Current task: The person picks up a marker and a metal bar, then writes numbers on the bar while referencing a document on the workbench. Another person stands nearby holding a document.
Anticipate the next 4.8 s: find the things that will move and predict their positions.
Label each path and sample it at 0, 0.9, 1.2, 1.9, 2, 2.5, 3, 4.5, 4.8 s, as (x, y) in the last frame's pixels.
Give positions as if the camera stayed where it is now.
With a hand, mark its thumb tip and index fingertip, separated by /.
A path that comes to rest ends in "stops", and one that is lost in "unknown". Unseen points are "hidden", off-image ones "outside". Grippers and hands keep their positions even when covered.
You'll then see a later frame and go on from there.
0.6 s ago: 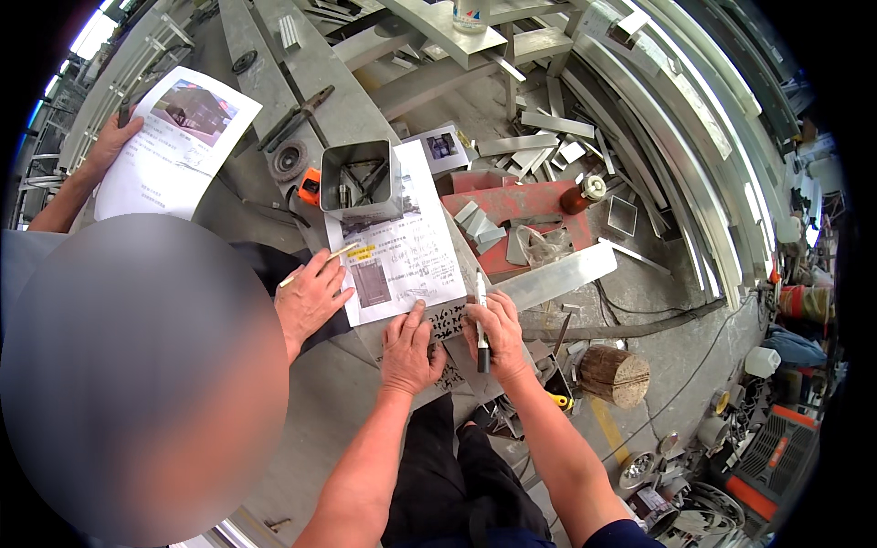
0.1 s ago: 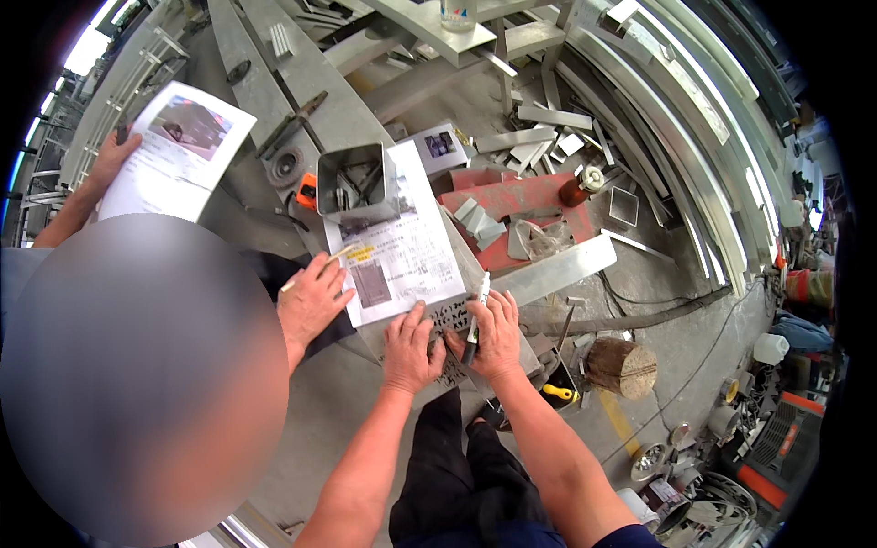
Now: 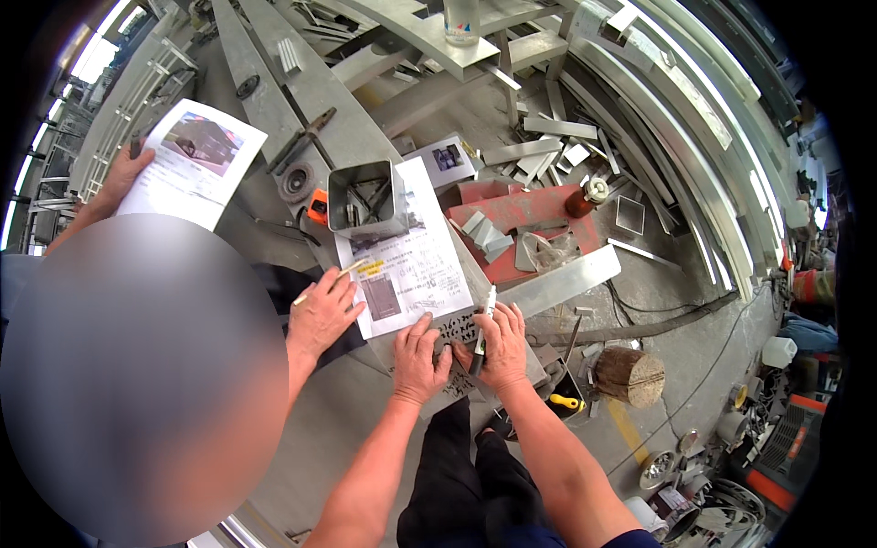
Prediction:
left hand: (448, 349)/(435, 331) (424, 312)/(417, 291) (422, 303)/(410, 281) (367, 221)/(359, 220) (363, 211)/(355, 210) (406, 258)/(400, 255) (419, 342)/(417, 343) (394, 251)/(385, 249) (380, 215)/(376, 209)

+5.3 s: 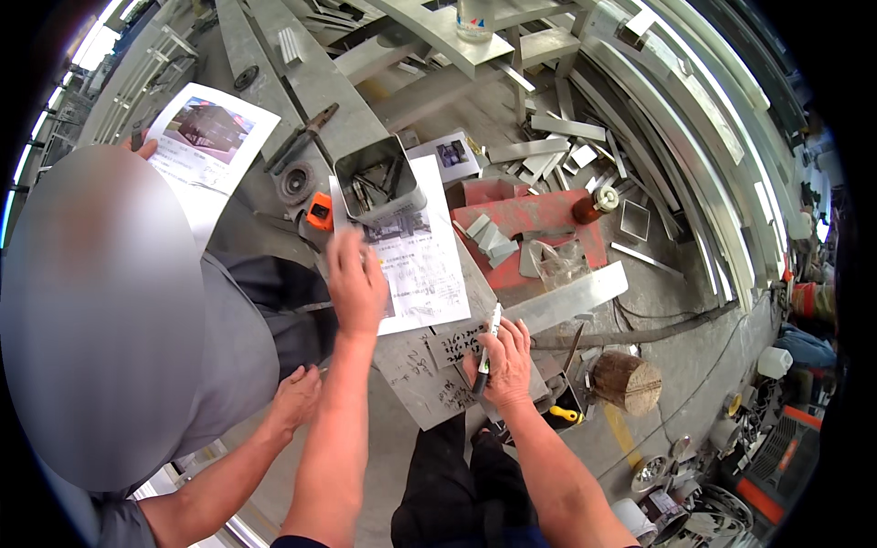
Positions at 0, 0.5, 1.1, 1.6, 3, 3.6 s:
left hand: (376, 259)/(368, 241) (449, 366)/(431, 338) (441, 359)/(427, 337) (443, 359)/(428, 337) (437, 380)/(421, 355) (419, 513)/(400, 485)
right hand: (469, 355)/(480, 335) (480, 351)/(485, 332) (504, 361)/(507, 350) (487, 357)/(490, 350) (586, 468)/(588, 462) (575, 444)/(581, 442)

